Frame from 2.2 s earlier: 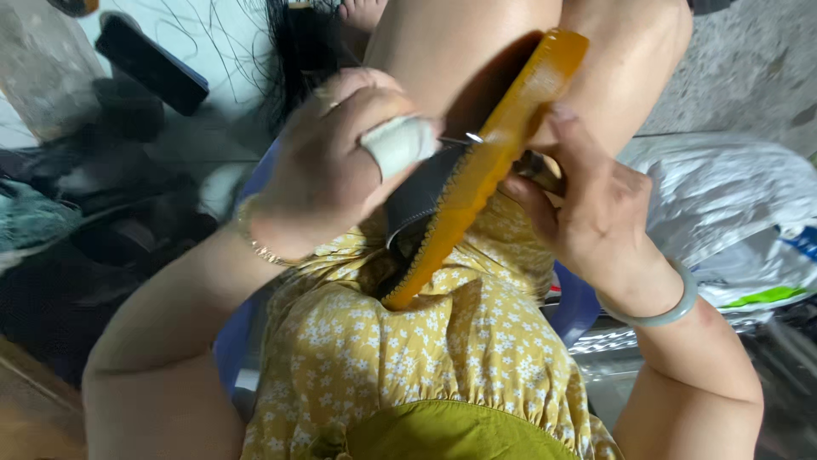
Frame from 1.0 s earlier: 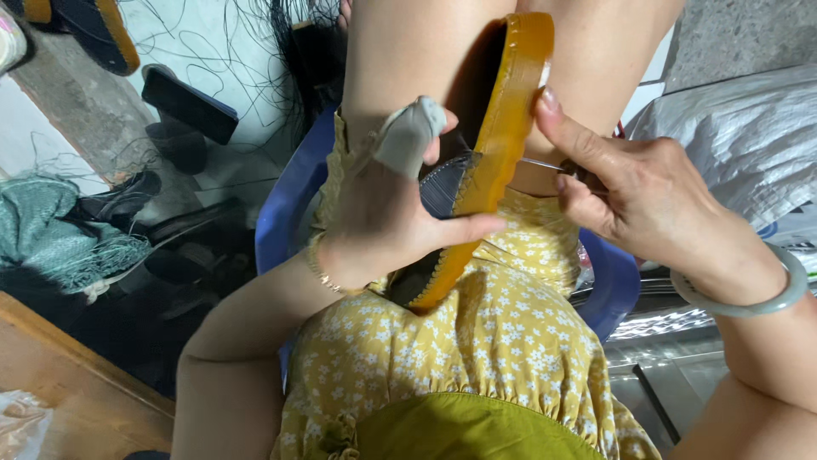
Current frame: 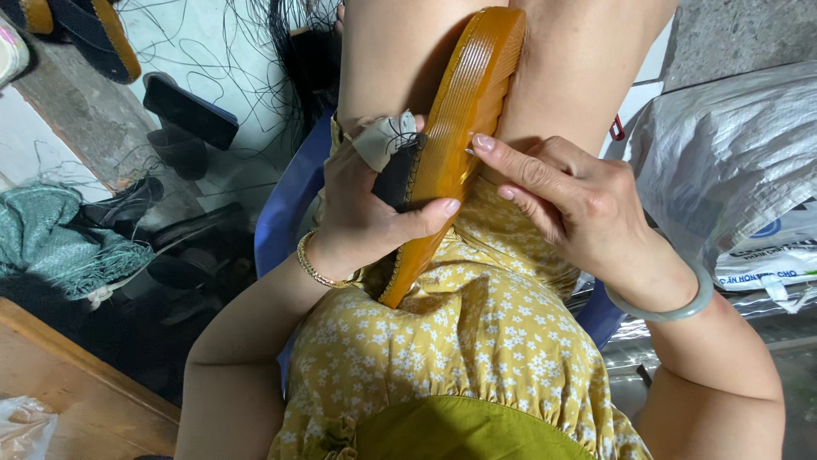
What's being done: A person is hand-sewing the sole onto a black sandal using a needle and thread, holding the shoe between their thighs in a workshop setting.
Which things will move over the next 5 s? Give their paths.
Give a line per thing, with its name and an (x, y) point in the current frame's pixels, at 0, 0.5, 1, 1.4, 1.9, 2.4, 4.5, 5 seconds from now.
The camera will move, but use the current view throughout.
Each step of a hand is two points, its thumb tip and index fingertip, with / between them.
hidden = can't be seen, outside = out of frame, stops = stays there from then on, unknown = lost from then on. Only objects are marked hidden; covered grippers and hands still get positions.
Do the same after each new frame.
black sandal with amber sole: (447, 160) (455, 167) (450, 165) (459, 163) (459, 162) (442, 164) (442, 179) (440, 173)
wooden-handled sewing awl: (500, 166) (512, 168) (504, 166) (504, 166) (502, 165) (486, 164) (522, 117) (519, 117)
black sewing thread: (406, 132) (423, 143) (419, 148) (425, 145) hidden hidden hidden (376, 118)
left hand: (450, 204)/(421, 134) (475, 221)/(433, 154) (460, 228)/(433, 148) (410, 148)/(397, 145) (290, 129)/(296, 128) (410, 128)/(394, 134) (155, 155)/(191, 110) (366, 137)/(370, 168)
right hand: (507, 190)/(490, 149) (508, 172)/(503, 116) (493, 182)/(516, 120) (487, 188)/(530, 118) (487, 186)/(526, 121) (478, 179)/(504, 112) (465, 114)/(473, 61) (464, 114)/(472, 60)

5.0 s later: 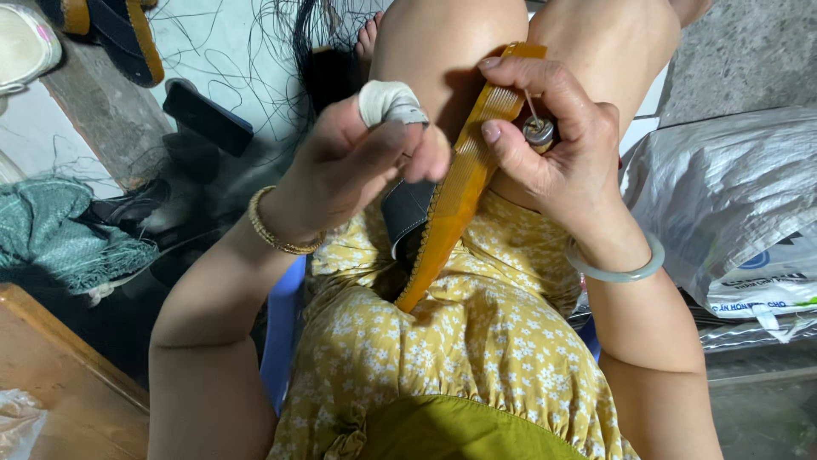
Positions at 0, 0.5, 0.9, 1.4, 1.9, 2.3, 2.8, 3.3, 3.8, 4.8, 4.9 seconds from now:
black sandal with amber sole: (460, 179) (462, 177) (461, 179) (469, 172) (465, 166) (473, 173) (459, 172) (475, 170) (471, 173) (464, 166) (462, 165)
wooden-handled sewing awl: (537, 130) (538, 129) (539, 131) (555, 181) (517, 174) (538, 183) (504, 168) (523, 174) (521, 171) (530, 186) (521, 179)
black sewing thread: (416, 118) (414, 124) (413, 129) (410, 115) (407, 104) (405, 96) (395, 89) (420, 146) (440, 141) (430, 136) (423, 138)
left hand: (409, 132)/(403, 164) (465, 152)/(428, 129) (392, 102)/(362, 104) (482, 222)/(453, 117) (464, 208)/(441, 142) (492, 229)/(457, 154) (478, 217)/(455, 155) (399, 152)/(388, 139) (434, 136)/(431, 138) (406, 154)/(404, 127) (336, 118)/(332, 112)
right hand: (486, 125)/(497, 77) (486, 121)/(497, 73) (488, 122)/(497, 75) (555, 209)/(550, 163) (536, 205)/(510, 164) (545, 198)/(520, 170) (498, 185)/(510, 171) (510, 177)/(521, 161) (503, 190)/(541, 138) (549, 209)/(534, 172) (533, 199)/(515, 163)

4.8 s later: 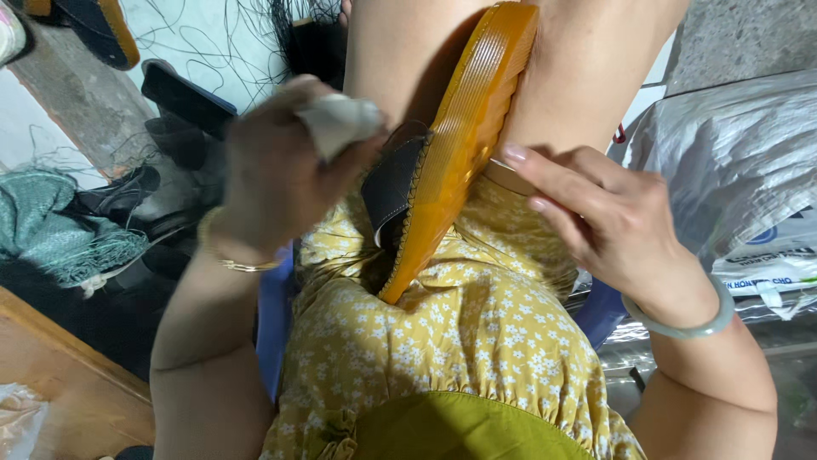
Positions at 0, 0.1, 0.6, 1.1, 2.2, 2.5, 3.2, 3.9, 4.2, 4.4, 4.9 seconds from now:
black sandal with amber sole: (449, 156) (446, 155) (447, 158) (448, 156) (457, 160) stops
wooden-handled sewing awl: (520, 176) (509, 169) (499, 169) (500, 165) (501, 155) (518, 160) (505, 162) stops
black sewing thread: (411, 125) (403, 127) (367, 115) (365, 99) (364, 113) (413, 142) (371, 129) (379, 101) (423, 142) (425, 140) (431, 134)
left hand: (386, 145)/(382, 116) (306, 109)/(303, 101) (256, 102)/(221, 79) (441, 202)/(414, 131) (443, 200)/(422, 155) (396, 146)/(384, 134) (315, 80)/(259, 38) (320, 43)/(279, 39) (392, 130)/(368, 139) (401, 126)/(401, 113) (424, 139)/(421, 140)
right hand: (540, 200)/(523, 162) (523, 189)/(503, 152) (514, 191)/(491, 152) (526, 176)/(497, 147) (495, 157)/(506, 118) (498, 181)/(544, 124) (491, 183)/(528, 129) stops

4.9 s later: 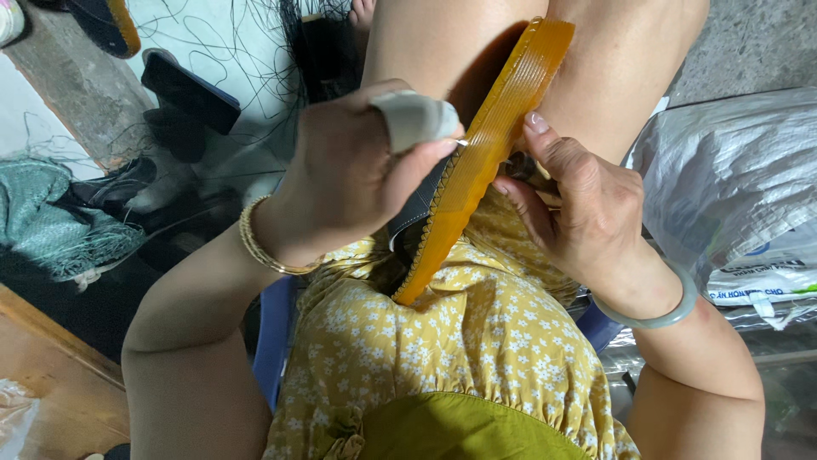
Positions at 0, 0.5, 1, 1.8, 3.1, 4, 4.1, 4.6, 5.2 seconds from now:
wooden-handled sewing awl: (521, 166) (518, 165) (521, 164) (532, 178) (583, 186) (584, 204) (597, 196) (704, 169) (593, 176)
black sewing thread: (454, 138) (444, 134) (450, 139) (450, 152) (469, 147) (442, 140) (459, 146) (547, 176) (526, 156)
left hand: (447, 143)/(443, 144) (444, 130)/(407, 144) (446, 157)/(428, 149) (442, 163)/(449, 111) (490, 202)/(471, 95) (231, 0)/(201, 36) (340, 84)/(307, 46) (441, 132)/(427, 135) (491, 208)/(451, 114)
right hand: (503, 186)/(546, 133) (502, 184)/(545, 133) (501, 184)/(546, 134) (521, 186)/(530, 137) (536, 188)/(538, 191) (541, 190)/(536, 193) (545, 189)/(540, 193) (689, 157)/(671, 161) (553, 162)/(563, 175)

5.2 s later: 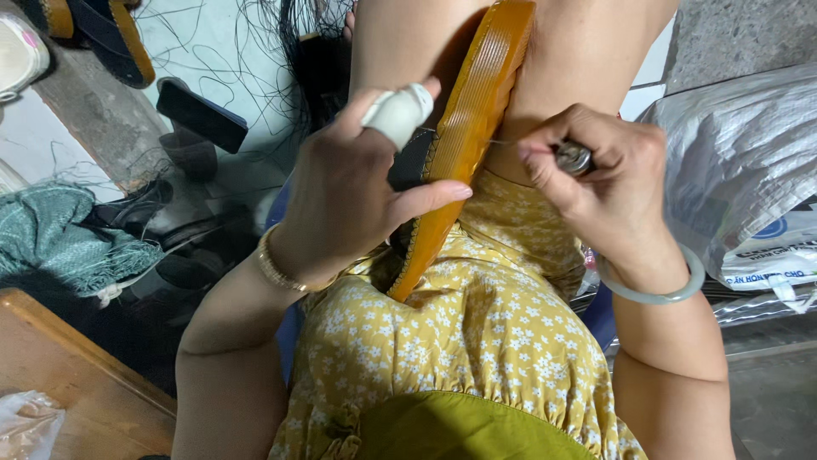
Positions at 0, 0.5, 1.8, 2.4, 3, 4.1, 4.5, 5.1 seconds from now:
black sandal with amber sole: (457, 151) (456, 152) (453, 161) (460, 163) (463, 162) (461, 160) (478, 159) (491, 158)
wooden-handled sewing awl: (572, 158) (512, 162) (515, 158) (507, 165) (512, 161) (505, 163) (615, 182) (614, 184)
black sewing thread: (500, 142) (395, 73) (406, 96) (414, 118) (423, 144) (436, 140) (554, 146) (556, 129)
left hand: (468, 194)/(421, 104) (457, 188)/(429, 123) (468, 197)/(446, 139) (432, 184)/(421, 140) (413, 135)/(422, 130) (412, 135)/(411, 152) (486, 220)/(451, 123) (523, 212)/(476, 126)
right hand: (531, 147)/(543, 160) (534, 192)/(508, 147) (518, 173)/(508, 154) (489, 180)/(513, 156) (495, 179)/(524, 125) (498, 174)/(513, 130) (599, 195)/(562, 176) (599, 185)/(589, 135)

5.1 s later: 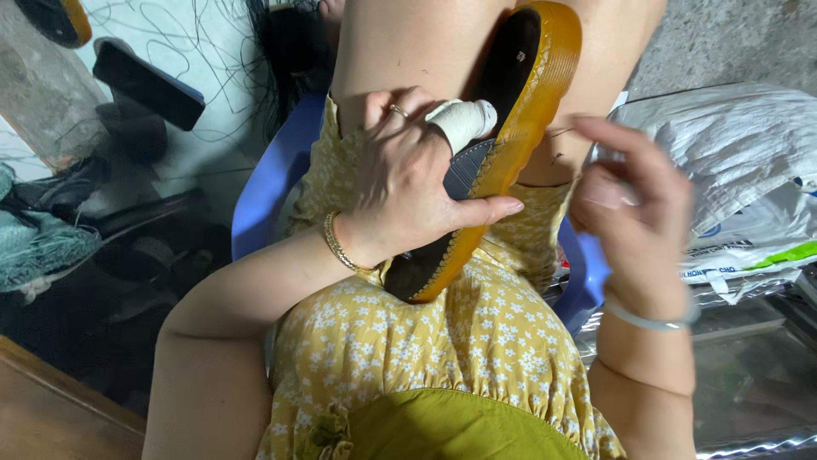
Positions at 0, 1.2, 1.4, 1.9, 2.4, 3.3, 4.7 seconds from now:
black sandal with amber sole: (492, 156) (486, 154) (491, 165) (537, 138) (525, 106) (534, 121) (507, 82)
wooden-handled sewing awl: (613, 189) (565, 161) (567, 191) (606, 160) (775, 151) (607, 167) (671, 204)
black sewing thread: (559, 132) hidden hidden hidden (661, 110) hidden (574, 70)
left hand: (521, 213)/(480, 123) (523, 100)/(466, 102) (505, 156)/(442, 148) (521, 209)/(487, 184) (453, 157)/(442, 149) (259, 97)/(264, 111) (288, 129)/(298, 96)
right hand: (602, 190)/(587, 140) (566, 148)/(561, 161) (564, 180)/(564, 188) (584, 140)/(578, 142) (793, 99)/(781, 113) (653, 118)/(630, 129) (625, 182)/(615, 190)

